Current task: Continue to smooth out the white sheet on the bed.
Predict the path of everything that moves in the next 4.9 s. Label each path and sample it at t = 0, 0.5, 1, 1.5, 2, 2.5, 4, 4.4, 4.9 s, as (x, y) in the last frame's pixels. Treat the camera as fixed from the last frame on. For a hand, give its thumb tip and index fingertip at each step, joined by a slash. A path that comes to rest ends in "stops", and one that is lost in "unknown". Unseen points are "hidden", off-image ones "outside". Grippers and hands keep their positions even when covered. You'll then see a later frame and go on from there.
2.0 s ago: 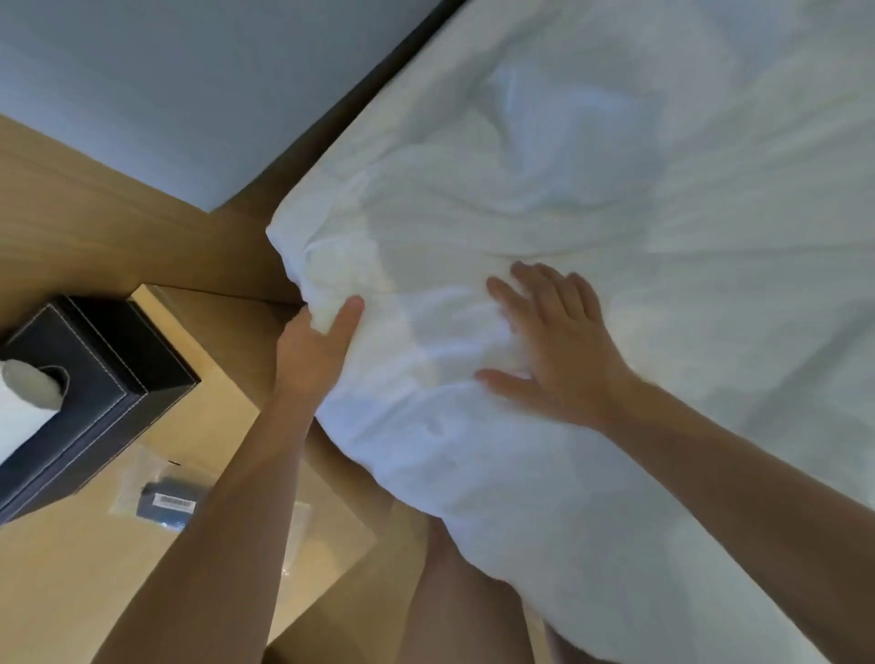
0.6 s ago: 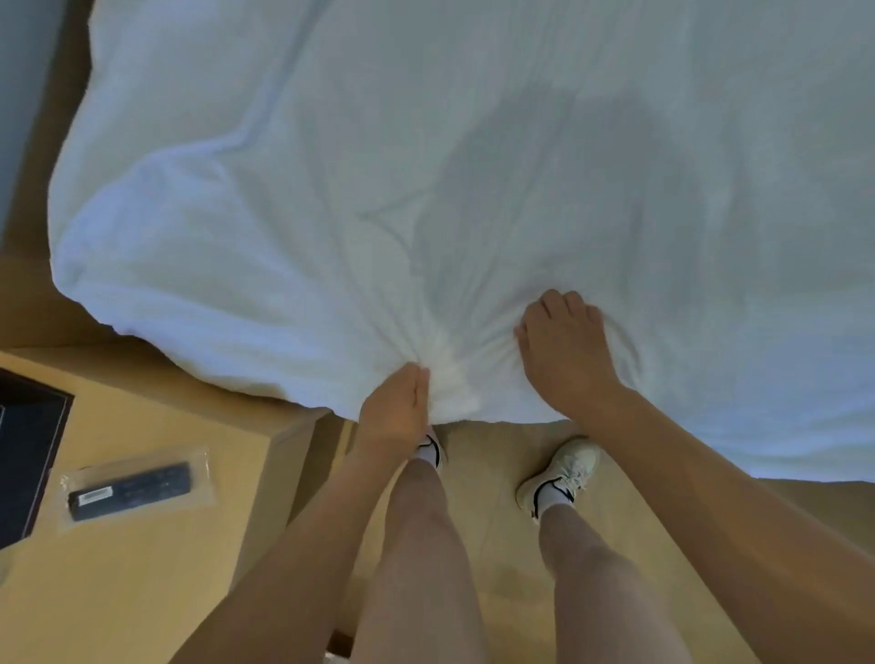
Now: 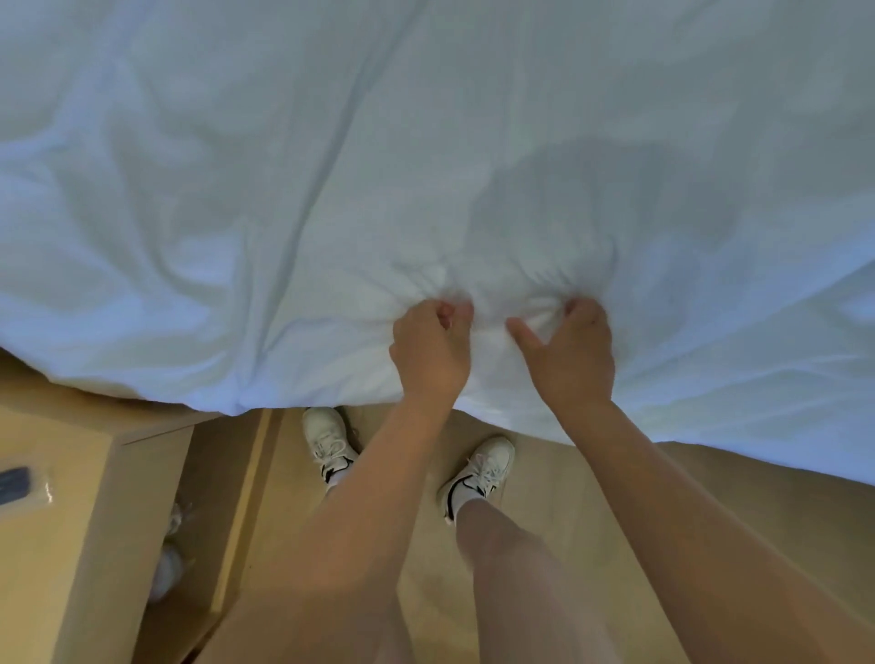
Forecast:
white duvet cover sheet: (451, 212) (515, 225) (592, 207) (636, 157) (820, 142) outside outside outside outside
left hand: (462, 299)/(453, 315) (526, 361)/(520, 376) (689, 319)/(617, 286) (815, 221)/(732, 283) outside outside outside outside outside
right hand: (515, 319)/(567, 313) (582, 310)/(616, 333) (819, 396)/(792, 446) (842, 229)/(815, 240) outside outside outside outside outside

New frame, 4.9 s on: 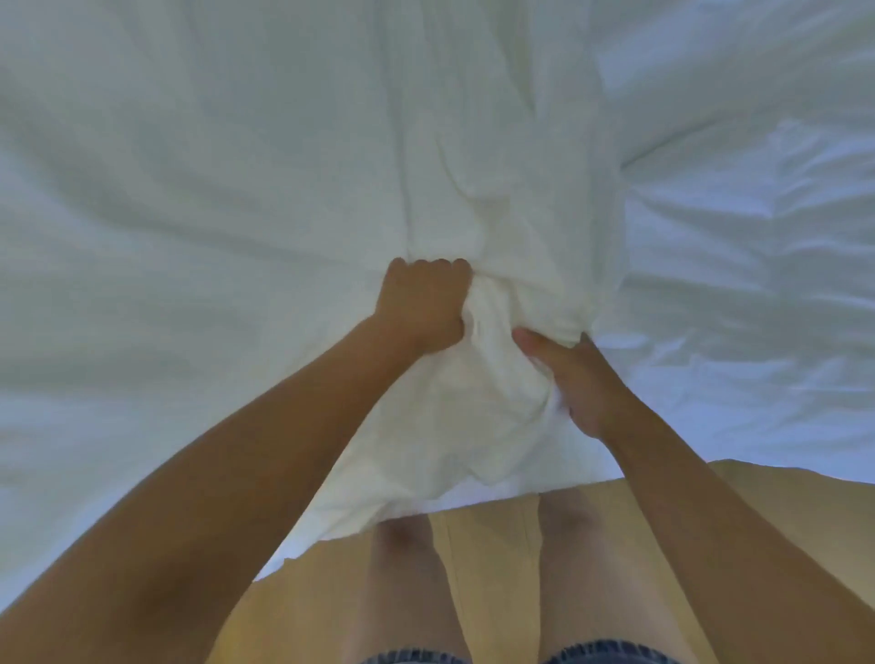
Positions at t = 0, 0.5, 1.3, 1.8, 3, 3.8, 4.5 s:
white duvet cover sheet: (342, 246) (580, 242) (725, 242) (870, 210) outside outside outside
left hand: (458, 307)/(459, 271) (498, 356)/(484, 339) (779, 205)/(763, 237) outside outside outside outside
right hand: (514, 333)/(509, 316) outside outside outside outside outside outside

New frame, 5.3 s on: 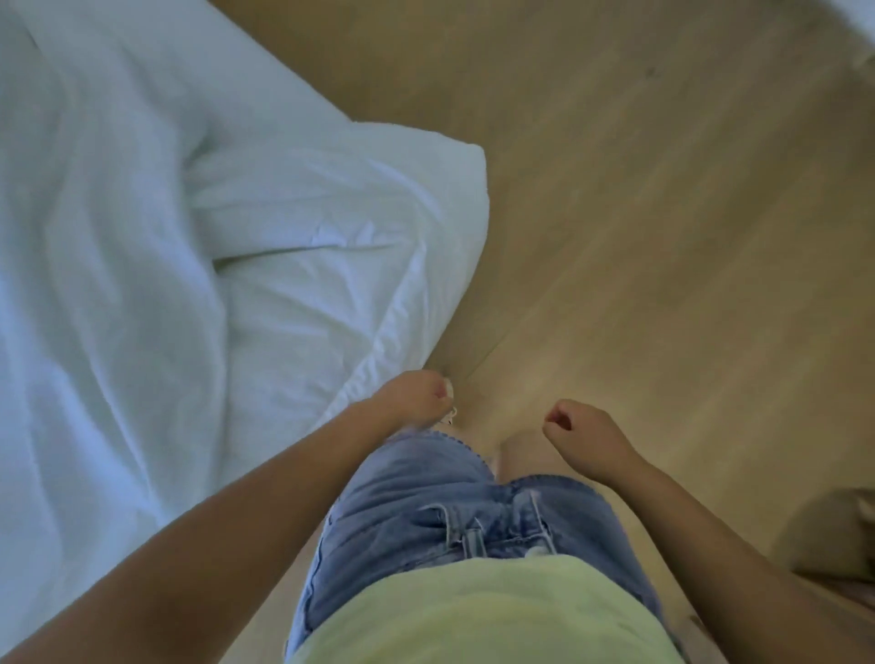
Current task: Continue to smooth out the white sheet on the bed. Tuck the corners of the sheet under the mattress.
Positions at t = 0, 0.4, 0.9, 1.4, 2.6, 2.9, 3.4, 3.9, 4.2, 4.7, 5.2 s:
white duvet cover sheet: (116, 274) (116, 274) (116, 274) (116, 274) (116, 274) outside outside outside outside outside outside
left hand: (447, 396)/(437, 407) (499, 207)/(484, 222) outside/(440, 8) outside outside outside outside outside outside outside outside
right hand: (545, 423)/(546, 430) (618, 196)/(621, 208) outside outside outside outside outside outside outside outside outside

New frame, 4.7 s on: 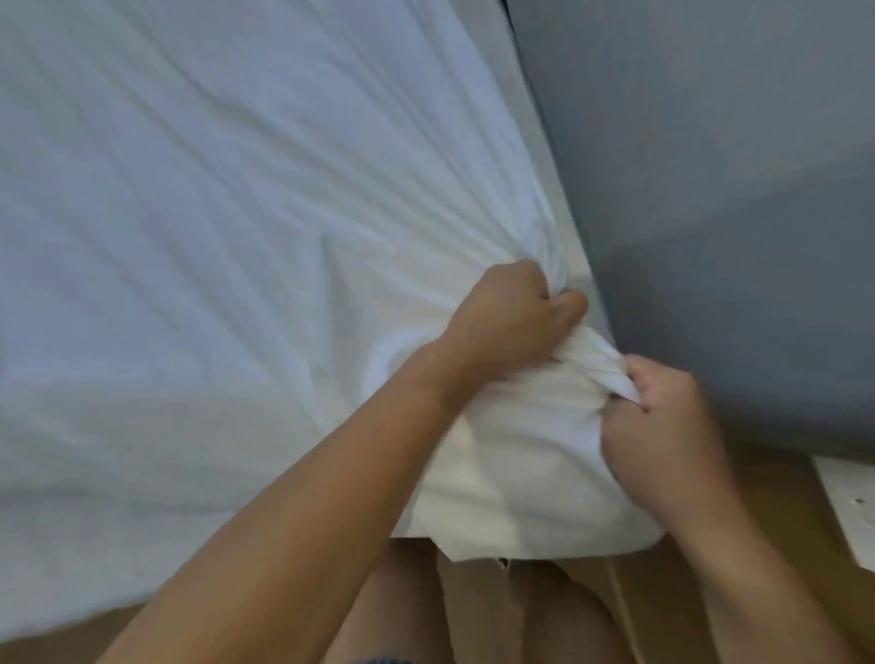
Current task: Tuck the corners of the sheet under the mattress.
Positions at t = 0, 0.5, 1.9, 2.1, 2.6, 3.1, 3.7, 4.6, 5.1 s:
white duvet cover sheet: (287, 260) (399, 336) (280, 159) (298, 131) (353, 44) (369, 153) (368, 259) (372, 355) (364, 371)
left hand: (559, 294)/(525, 320) (652, 424)/(618, 415) (414, 210)/(401, 223) (438, 141)/(411, 161) (491, 12)/(499, 55) (500, 178)/(490, 178) (479, 331)/(467, 345) (369, 453)/(380, 437) (337, 488)/(324, 458)
right hand: (610, 400)/(593, 408) (662, 495)/(656, 482) (464, 211)/(470, 198) (474, 128)/(512, 124) outside/(535, 10) (505, 174)/(537, 147) (493, 388)/(520, 351) (447, 490)/(452, 496) (428, 533)/(429, 534)

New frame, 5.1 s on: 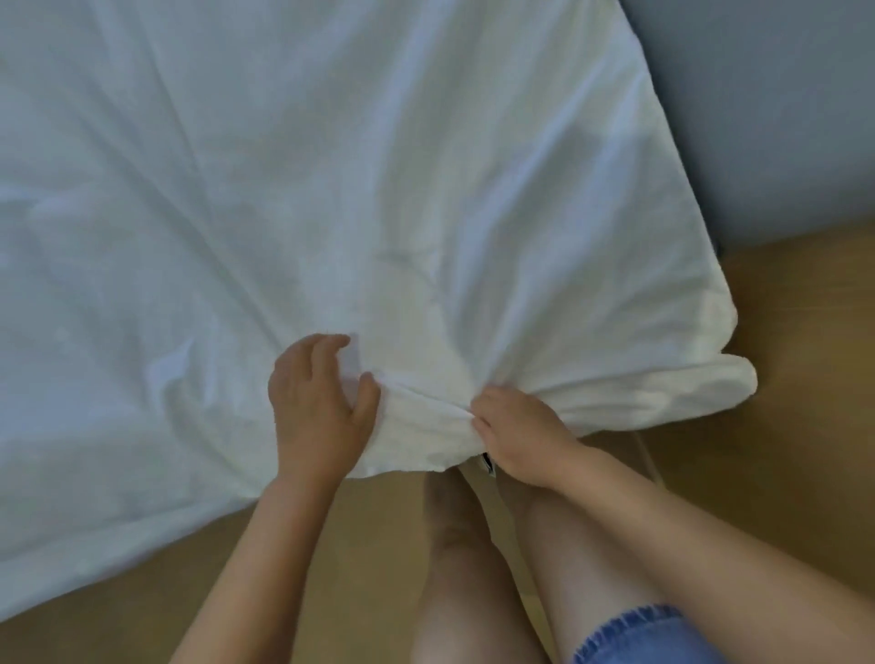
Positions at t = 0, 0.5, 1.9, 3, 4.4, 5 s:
white duvet cover sheet: (369, 240) (304, 286) (43, 386) outside outside outside
left hand: (368, 373)/(344, 346) (288, 431)/(296, 451) (109, 486)/(132, 506) outside outside outside
right hand: (475, 408)/(474, 411) (355, 403)/(362, 377) (139, 482)/(159, 483) outside outside outside

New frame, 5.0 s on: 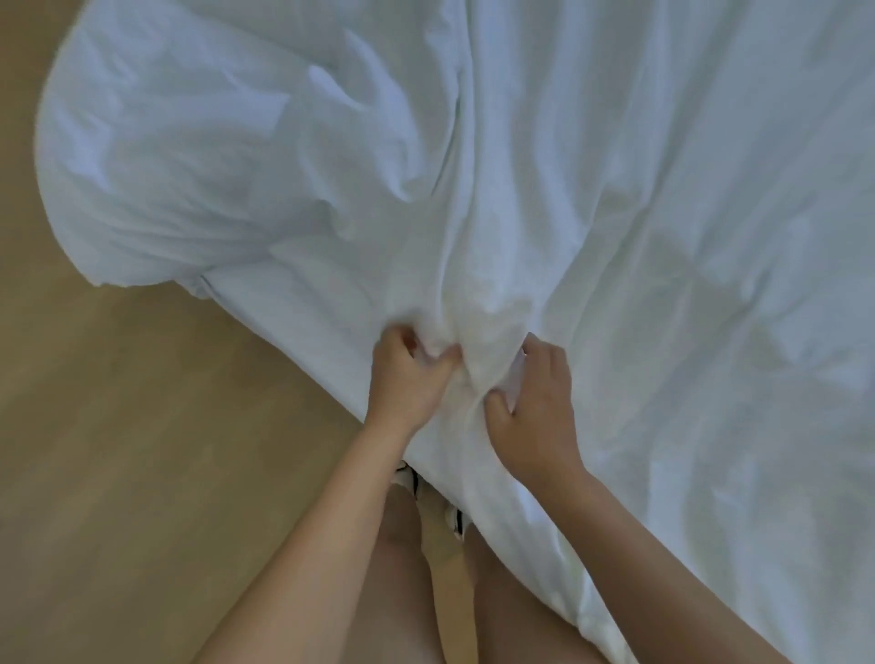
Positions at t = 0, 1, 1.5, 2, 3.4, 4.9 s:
white duvet cover sheet: (574, 260) (534, 126) (584, 181) (562, 167) outside outside
left hand: (464, 340)/(430, 331) (447, 95)/(452, 135) (459, 172)/(466, 173) (387, 138)/(394, 120) outside outside
right hand: (499, 390)/(506, 345) (388, 226)/(446, 176) (414, 283)/(486, 224) (491, 235)/(490, 223) (185, 11)/(187, 7) outside/(71, 200)

